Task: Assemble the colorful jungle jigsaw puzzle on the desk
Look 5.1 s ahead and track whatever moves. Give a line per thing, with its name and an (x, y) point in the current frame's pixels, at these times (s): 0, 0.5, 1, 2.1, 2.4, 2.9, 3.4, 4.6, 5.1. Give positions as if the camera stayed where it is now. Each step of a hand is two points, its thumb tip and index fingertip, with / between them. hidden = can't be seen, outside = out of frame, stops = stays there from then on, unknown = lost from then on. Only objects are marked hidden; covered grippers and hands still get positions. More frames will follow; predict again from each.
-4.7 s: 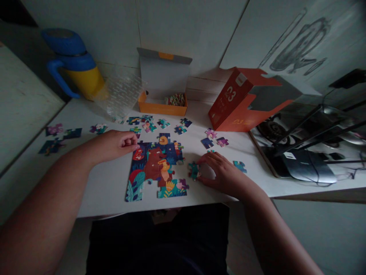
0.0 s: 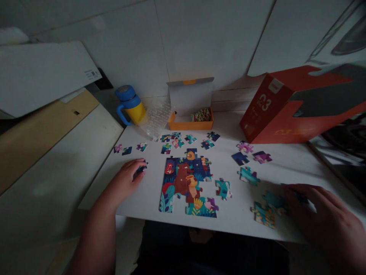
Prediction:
blue and green puzzle piece: (166, 149) (169, 149) (159, 150) hidden hidden hidden (158, 151) stops
pale blue leaf puzzle piece: (166, 138) (166, 138) (166, 138) hidden hidden (178, 155) (172, 196) (181, 207) (181, 206)
left hand: (143, 171)/(146, 166) (163, 151)/(176, 150) (164, 149)/(159, 150) (177, 140)/(178, 136) (174, 136)/(177, 134) (169, 149)/(172, 154) (170, 187)/(173, 187) (175, 202)/(177, 197) (164, 212)/(166, 202)
right hand: (288, 196)/(289, 191) (287, 195)/(287, 190) (286, 194)/(287, 189) (288, 191)/(290, 190) (289, 191)/(291, 191) (288, 190)/(292, 190) (288, 193)/(292, 190) (288, 192)/(292, 190) (243, 215)/(240, 210)

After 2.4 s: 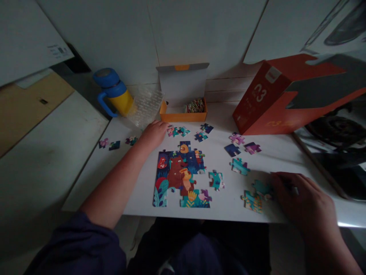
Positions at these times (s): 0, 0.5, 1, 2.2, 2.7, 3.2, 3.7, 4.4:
pale blue leaf puzzle piece: hidden (171, 149) (166, 191) (175, 201) (175, 200) (177, 202) (177, 202) hidden
left hand: (166, 129)/(169, 126) (161, 144)/(164, 148) (164, 183)/(167, 183) (169, 197)/(171, 191) (158, 208)/(160, 198) (171, 212)/(176, 198) (174, 210)/(179, 199) (189, 216)/(196, 201)
right hand: (275, 179)/(276, 179) (274, 179)/(277, 178) (274, 181)/(277, 178) (274, 180)/(277, 178) (234, 204)/(232, 200) (214, 210)/(210, 205) (214, 208)/(209, 204) (253, 215)/(249, 210)

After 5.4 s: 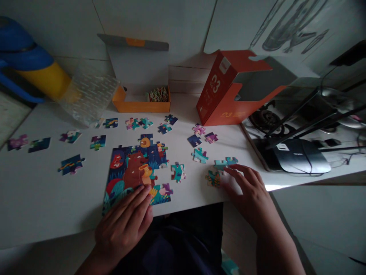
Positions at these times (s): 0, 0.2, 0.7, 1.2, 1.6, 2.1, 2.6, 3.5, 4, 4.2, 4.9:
teal puzzle piece with white and orange tips: (178, 172) (178, 172) (178, 172) (178, 172) (178, 172) (178, 172) (178, 172) (178, 171) (176, 174) (170, 175) (159, 179)
dark blue and teal puzzle piece: (232, 162) (232, 162) (236, 165) (244, 162) (183, 182) (203, 166) (209, 158) stops
right hand: (225, 182)/(225, 169) (235, 173)/(237, 163) (233, 171)/(241, 162) (240, 167)/(250, 157) (185, 187)/(184, 184) (201, 170)/(202, 167) (207, 162)/(210, 153) (183, 177)/(185, 166) (185, 176)/(187, 176) (178, 178)/(179, 172) (170, 177)/(166, 172)

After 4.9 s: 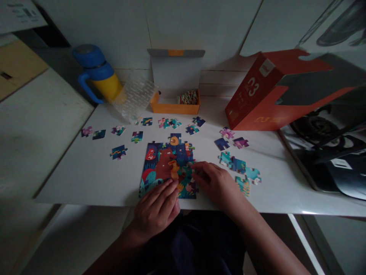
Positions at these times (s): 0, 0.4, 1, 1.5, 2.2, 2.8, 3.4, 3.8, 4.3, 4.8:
left hand: (174, 199)/(179, 190) (173, 199)/(178, 191) (173, 198)/(178, 191) (173, 198)/(179, 191) (173, 198)/(178, 191) (173, 198)/(178, 192) (176, 196)/(180, 191) (192, 194)/(191, 175) (194, 198)/(192, 176) (194, 197)/(190, 172)
right hand: (196, 175)/(192, 169) (191, 178)/(189, 168) (187, 181)/(183, 168) (186, 183)/(184, 169) (183, 180)/(183, 169) (187, 182)/(185, 175) (197, 167)/(194, 163) (198, 168)/(194, 165) (197, 168)/(194, 165) (197, 170)/(195, 168)

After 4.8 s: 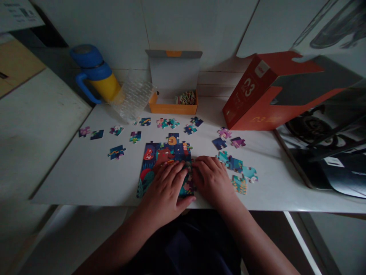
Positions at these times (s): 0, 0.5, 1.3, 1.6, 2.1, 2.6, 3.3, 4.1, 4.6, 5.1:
light teal puzzle piece with white patch: (250, 174) (250, 174) (250, 174) (250, 174) (250, 172) (254, 173) (259, 178) (245, 169) (198, 167) (197, 167)
left hand: (192, 196)/(189, 171) (193, 197)/(188, 171) (191, 196)/(193, 184) (190, 197)/(192, 189) stops
right hand: (195, 169)/(193, 167) (195, 170)/(191, 163) (227, 167)/(230, 157) (235, 170)/(235, 158) (252, 179)/(252, 169) (255, 180)/(259, 172) (254, 183)/(262, 177) (240, 172)/(242, 165) (197, 167)/(200, 164) (195, 167)/(199, 165)

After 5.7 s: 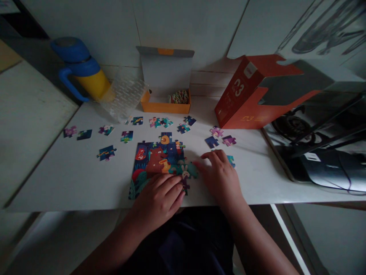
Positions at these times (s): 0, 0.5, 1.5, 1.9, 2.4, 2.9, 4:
dark blue and teal puzzle piece: (230, 160) (230, 160) hidden hidden (219, 168) (218, 170) (226, 173)
teal puzzle piece with spiky pattern: (216, 156) (217, 157) (207, 171) stops
right hand: (198, 162)/(204, 158) (214, 162)/(221, 155) (204, 176)/(203, 167) (205, 177)/(200, 168) (216, 178)/(216, 163) (219, 179)/(217, 166) (224, 179)/(227, 165)

